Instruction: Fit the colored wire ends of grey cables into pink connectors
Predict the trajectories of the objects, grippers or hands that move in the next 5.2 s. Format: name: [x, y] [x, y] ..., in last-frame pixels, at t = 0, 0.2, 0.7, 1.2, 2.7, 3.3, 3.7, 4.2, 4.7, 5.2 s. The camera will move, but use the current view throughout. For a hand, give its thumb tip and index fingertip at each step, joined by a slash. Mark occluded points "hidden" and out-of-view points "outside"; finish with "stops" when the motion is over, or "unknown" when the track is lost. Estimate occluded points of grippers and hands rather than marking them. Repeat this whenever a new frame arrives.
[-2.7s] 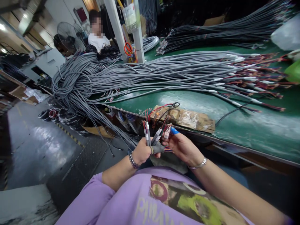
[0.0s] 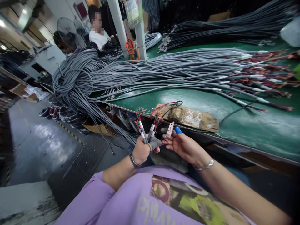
bunch of grey cables with colored wire ends: [147, 137] [149, 136] [153, 136] [151, 136] [157, 135] [154, 142] [150, 140] [152, 136] [156, 136] [152, 140]
left hand: [162, 141]/[158, 147] [163, 138]/[160, 144] [168, 139]/[164, 145] [165, 139]/[162, 145] [173, 144]/[165, 146] [169, 152]/[164, 156] [164, 145]/[161, 150] [167, 140]/[163, 147] [172, 143]/[165, 147] [167, 146]/[162, 151]
right hand: [172, 129]/[167, 132] [173, 127]/[170, 135] [174, 122]/[165, 128] [175, 122]/[166, 129] [176, 122]/[164, 129] [165, 146]/[164, 148] [164, 145]/[165, 147] [172, 128]/[169, 135] [175, 123]/[166, 130] [179, 124]/[168, 132]

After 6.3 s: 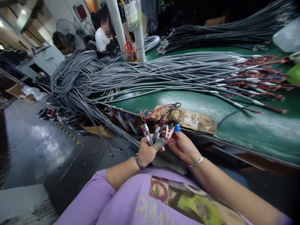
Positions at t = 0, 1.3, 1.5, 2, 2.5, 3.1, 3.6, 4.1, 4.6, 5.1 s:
bunch of grey cables with colored wire ends: [151, 137] [158, 147] [155, 143] [152, 143] [146, 139] [150, 139] [157, 137] [154, 140] stops
left hand: [167, 140]/[164, 147] [171, 159]/[166, 162] [168, 153]/[163, 158] [167, 151]/[164, 154] [160, 142]/[159, 148] [165, 145]/[162, 150] [172, 145]/[167, 150] [169, 148]/[164, 154] [169, 143]/[166, 150] [168, 145]/[164, 152]
right hand: [176, 124]/[164, 131] [163, 150]/[164, 151] [166, 145]/[165, 148] [160, 146]/[161, 148] [162, 143]/[164, 148] [172, 130]/[168, 136] [174, 126]/[162, 134] [176, 125]/[168, 131] [174, 127]/[164, 131] [177, 126]/[168, 129]

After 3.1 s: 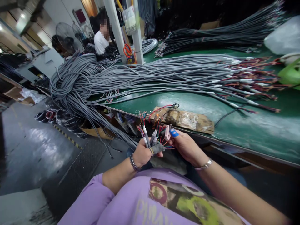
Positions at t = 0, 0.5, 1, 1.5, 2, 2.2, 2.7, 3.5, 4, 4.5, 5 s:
bunch of grey cables with colored wire ends: [150, 139] [156, 138] [153, 141] [153, 139] [152, 141] [150, 141] [151, 139] [147, 142] [152, 137] [153, 138] [152, 143]
left hand: [164, 145]/[161, 151] [171, 146]/[166, 150] [168, 148]/[164, 155] [168, 143]/[165, 151] [167, 145]/[164, 153] [164, 147]/[162, 153] [165, 141]/[162, 148] [162, 145]/[160, 150] [167, 142]/[164, 149] [167, 143]/[164, 151] [166, 150]/[163, 157]
right hand: [170, 130]/[167, 137] [173, 126]/[161, 134] [175, 125]/[167, 132] [173, 128]/[163, 132] [175, 126]/[166, 130] [172, 126]/[165, 130] [172, 127]/[162, 131] [171, 128]/[165, 129] [175, 127]/[164, 131] [174, 125]/[163, 129] [170, 140]/[170, 148]

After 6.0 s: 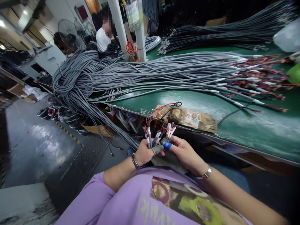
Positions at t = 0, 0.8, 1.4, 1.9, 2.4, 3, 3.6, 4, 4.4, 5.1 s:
bunch of grey cables with colored wire ends: [152, 139] [147, 137] [156, 134] [157, 135] [153, 137] [157, 136] [153, 138] stops
left hand: [167, 147]/[163, 150] [161, 140]/[159, 145] [171, 143]/[166, 146] [171, 144]/[166, 147] [168, 142]/[164, 147] [171, 142]/[167, 148] [168, 143]/[164, 150] [167, 140]/[164, 145] [167, 139]/[165, 145] [167, 141]/[164, 148]
right hand: [162, 143]/[162, 146] [173, 137]/[169, 141] [176, 123]/[167, 133] [178, 122]/[167, 131] [174, 127]/[167, 130] [177, 124]/[166, 130] [177, 124]/[167, 128] [177, 125]/[167, 128] [177, 127]/[169, 133] [179, 125]/[167, 131]

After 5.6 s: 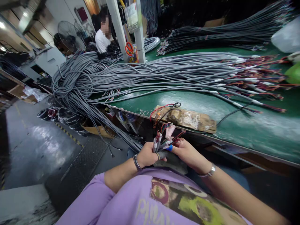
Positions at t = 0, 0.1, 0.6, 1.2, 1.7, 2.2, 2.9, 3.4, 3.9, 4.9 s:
bunch of grey cables with colored wire ends: [158, 144] [157, 143] [153, 141] [147, 138] [156, 138] [158, 138] [151, 139] [152, 137] [151, 139] [146, 140]
left hand: [172, 155]/[165, 160] [171, 153]/[165, 158] [167, 148]/[165, 153] [159, 141]/[159, 146] [170, 145]/[166, 149] [174, 145]/[167, 151] [165, 143]/[163, 149] [166, 140]/[164, 148] [165, 142]/[163, 149] [161, 146]/[161, 143]
right hand: [164, 148]/[163, 148] [166, 145]/[165, 146] [161, 145]/[161, 147] [170, 141]/[171, 144] [173, 126]/[166, 135] [172, 125]/[166, 132] [172, 129]/[167, 132] [173, 126]/[166, 129] [176, 131]/[169, 139] [171, 133]/[168, 136]

